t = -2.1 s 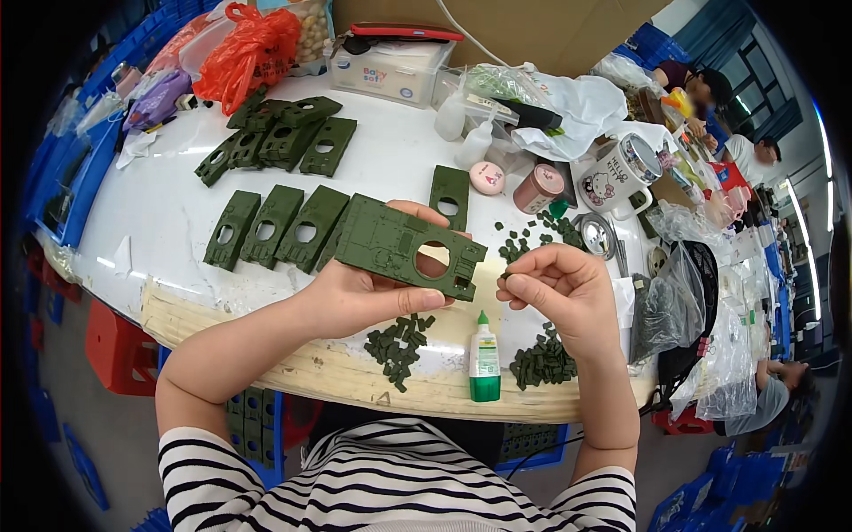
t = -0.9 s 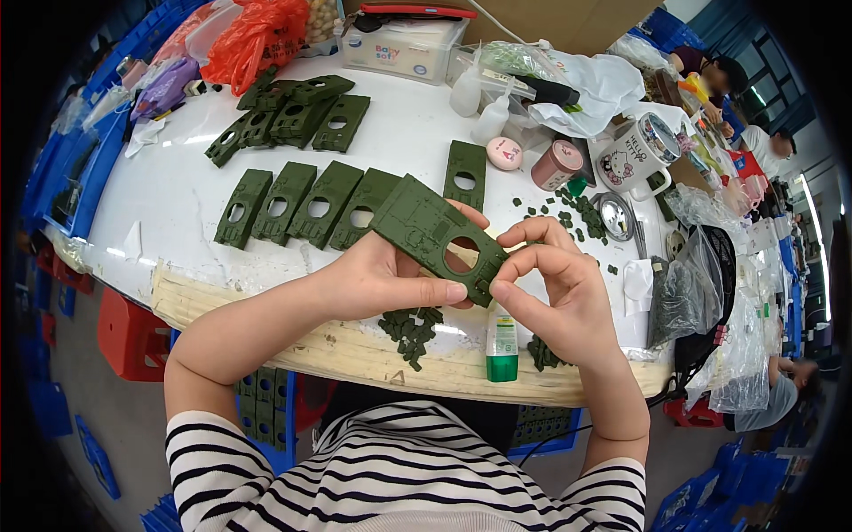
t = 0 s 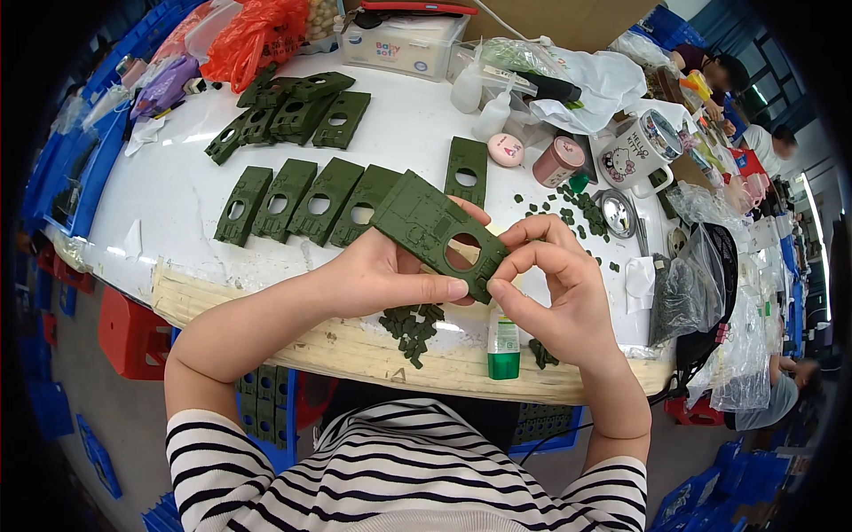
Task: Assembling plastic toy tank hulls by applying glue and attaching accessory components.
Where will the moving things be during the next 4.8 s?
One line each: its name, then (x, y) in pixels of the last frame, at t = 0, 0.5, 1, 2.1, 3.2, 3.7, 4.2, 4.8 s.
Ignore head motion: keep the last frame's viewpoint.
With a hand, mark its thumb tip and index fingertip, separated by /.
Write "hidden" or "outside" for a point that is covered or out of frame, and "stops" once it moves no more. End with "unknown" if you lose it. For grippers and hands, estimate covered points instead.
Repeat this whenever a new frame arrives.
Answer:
green toy tank hull: (439, 235) (438, 235) (438, 235) (439, 234) (437, 229) (434, 227) (436, 216) (451, 227)
left hand: (466, 289)/(482, 219) (467, 288)/(481, 219) (464, 290)/(481, 217) (465, 289)/(480, 217) (460, 280)/(476, 207) (464, 279)/(476, 208) (441, 267)/(470, 191) (434, 268)/(481, 206)
right hand: (494, 293)/(503, 283) (495, 292)/(502, 283) (495, 293)/(504, 282) (494, 291)/(504, 279) (491, 290)/(493, 270) (490, 291)/(491, 269) (510, 292)/(524, 256) (502, 288)/(510, 266)

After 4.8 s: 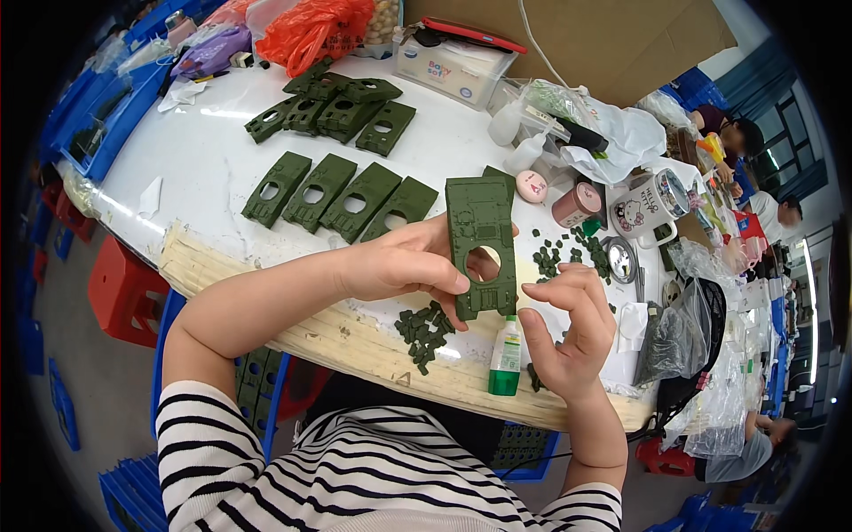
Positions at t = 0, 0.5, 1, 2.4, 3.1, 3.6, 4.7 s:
green toy tank hull: (482, 247) (483, 250) (485, 258) (489, 317) (481, 331) (516, 266) (515, 254)
left hand: (464, 281)/(509, 234) (464, 287)/(511, 235) (467, 298)/(517, 239) (464, 358)/(522, 303) (442, 372)/(510, 330) (471, 343)/(497, 229) (463, 284)/(492, 202)
right hand: (519, 309)/(530, 289) (513, 320)/(524, 297) (475, 351)/(480, 320) (540, 286)/(538, 264) (523, 297)/(512, 291) (572, 264)/(553, 262) (568, 269)/(553, 262)

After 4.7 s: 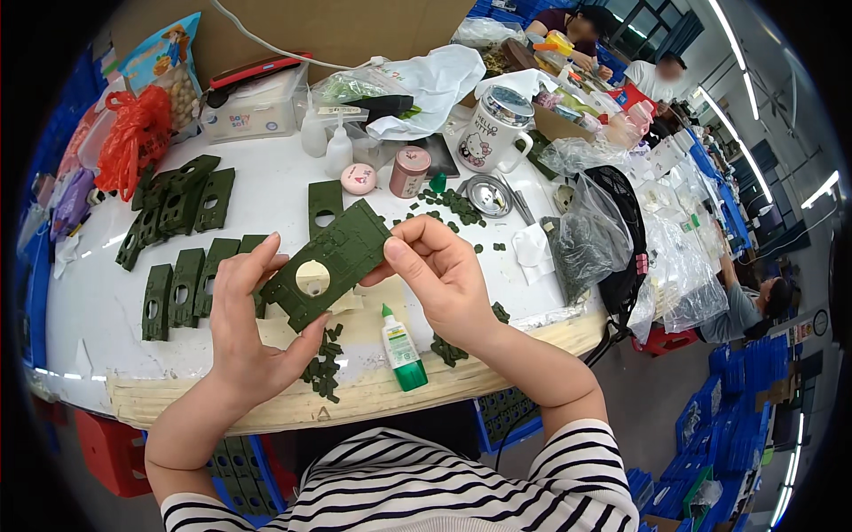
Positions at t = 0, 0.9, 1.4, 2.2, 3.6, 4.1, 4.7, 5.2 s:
green toy tank hull: (328, 265) (95, 317) (123, 319) (112, 328) stops
green toy tank hull: (186, 287) (186, 287) (186, 287) (186, 287) (186, 287) (187, 282) (177, 307) (177, 307)
left hand: (313, 311)/(274, 235) (117, 331)/(77, 314) (141, 332)/(120, 324) (77, 352)/(88, 334) (101, 337)/(120, 320) (208, 314)/(185, 294) (105, 360)/(111, 342) (80, 382)/(95, 361)
right hand: (392, 248)/(379, 247) (420, 235)/(407, 225) (425, 229)/(413, 219) (434, 227)/(420, 216) (436, 232)/(426, 221) stops

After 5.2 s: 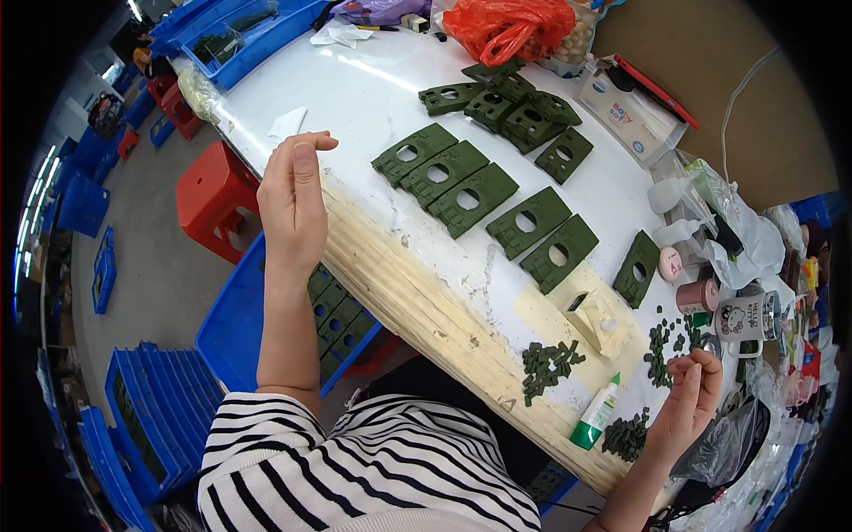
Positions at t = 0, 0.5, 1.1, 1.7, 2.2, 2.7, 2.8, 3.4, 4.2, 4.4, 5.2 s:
green toy tank hull: (414, 153) (414, 153) (414, 153) (430, 150) (430, 137) (238, 218) (228, 274) (263, 295) hidden hidden (261, 301)
green toy tank hull: (443, 173) (443, 173) (443, 173) (466, 168) (456, 164) (256, 241) (241, 289) (274, 308) hidden hidden (272, 312)
green toy tank hull: (473, 199) (473, 199) (473, 199) (486, 196) (468, 192) (272, 256) (256, 301) (287, 321) hidden hidden (285, 324)
green toy tank hull: (528, 222) (528, 222) (528, 222) (528, 222) (528, 222) (528, 222) (528, 222) (528, 222) (528, 222) (533, 217) (237, 291)
left hand: (299, 145)/(330, 144) (444, 175)/(419, 165) (364, 124)/(369, 142) (465, 191)/(445, 170) (452, 192)/(414, 180) (254, 261)/(239, 250) (245, 308)/(231, 302) (277, 328)/(267, 317) (448, 254)/(448, 194) (507, 253)/(532, 179) (232, 311)/(220, 286)

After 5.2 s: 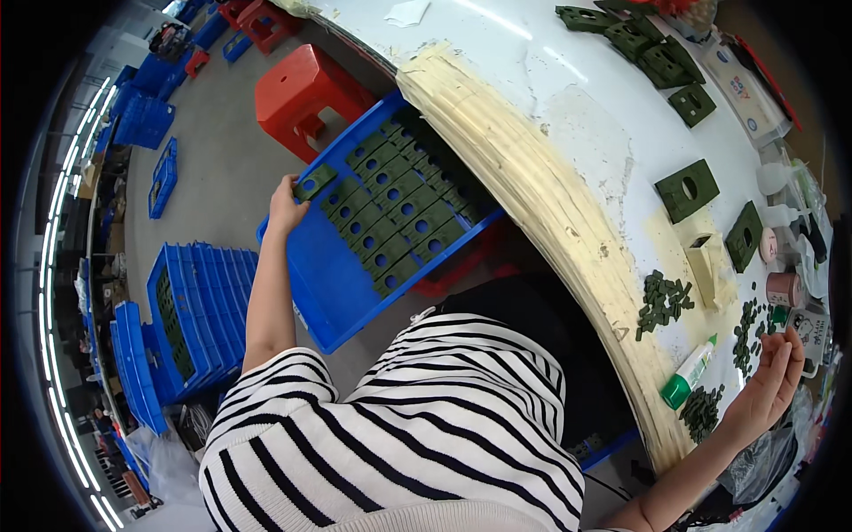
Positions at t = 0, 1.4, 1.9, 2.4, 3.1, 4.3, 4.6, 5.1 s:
green toy tank hull: (314, 182) (333, 179) hidden hidden (334, 178) hidden hidden hidden
green toy tank hull: (687, 190) (687, 190) (687, 190) (702, 186) (334, 278) hidden hidden hidden
green toy tank hull: (683, 60) (683, 60) (683, 60) (683, 60) (683, 60) (683, 60) (675, 59) (788, 166)
left hand: (305, 202)/(296, 175) (308, 190)/(317, 195) (398, 101)/(372, 77) (675, 212)/(708, 151) (328, 299)/(322, 273) (682, 54)/(672, 22) (673, 64)/(668, 32) (767, 171)/(797, 129)
right hand: (785, 356)/(788, 329) (781, 355)/(785, 329) (779, 348)/(780, 330) (778, 347)/(780, 330) (783, 350)/(786, 324) (776, 338)/(777, 324) (796, 346)/(796, 337) (760, 343)/(762, 344)

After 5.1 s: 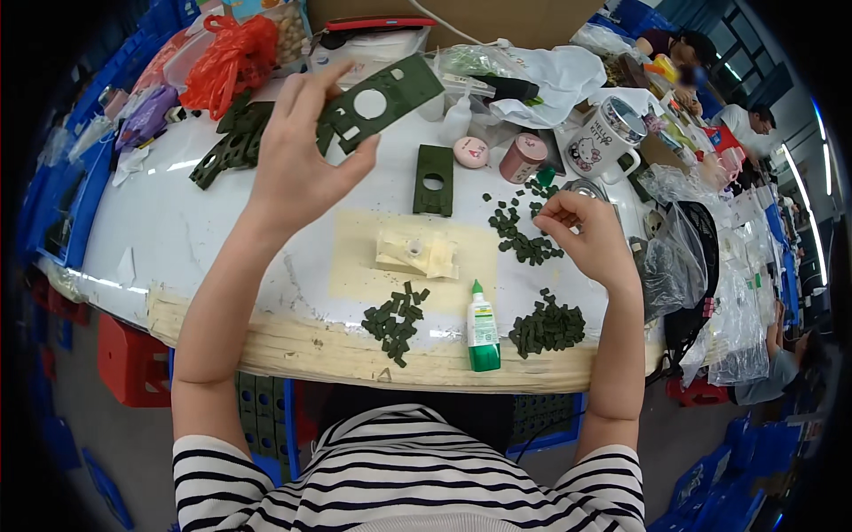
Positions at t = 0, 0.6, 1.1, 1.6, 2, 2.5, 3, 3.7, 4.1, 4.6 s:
green toy tank hull: (381, 102) (387, 132) (413, 193) (431, 227) (429, 233) (446, 236) stops
white and green glue bottle: (482, 331) (479, 335) (669, 255) (579, 224) (558, 229) (603, 208) (569, 214) stops
left hand: (366, 137)/(355, 64) (366, 168)/(361, 104) (374, 244)/(376, 151) (403, 276)/(407, 191) (409, 279)/(414, 198) (423, 283)/(434, 197) (425, 289)/(438, 198) stops
right hand: (540, 224)/(545, 220) (495, 352)/(471, 333) (634, 263)/(644, 227) (591, 237)/(538, 206) (558, 250)/(527, 217) (614, 217)/(595, 186) (554, 225)/(560, 192) (542, 228)/(552, 196) (544, 226)/(552, 196) (553, 224)/(557, 197)

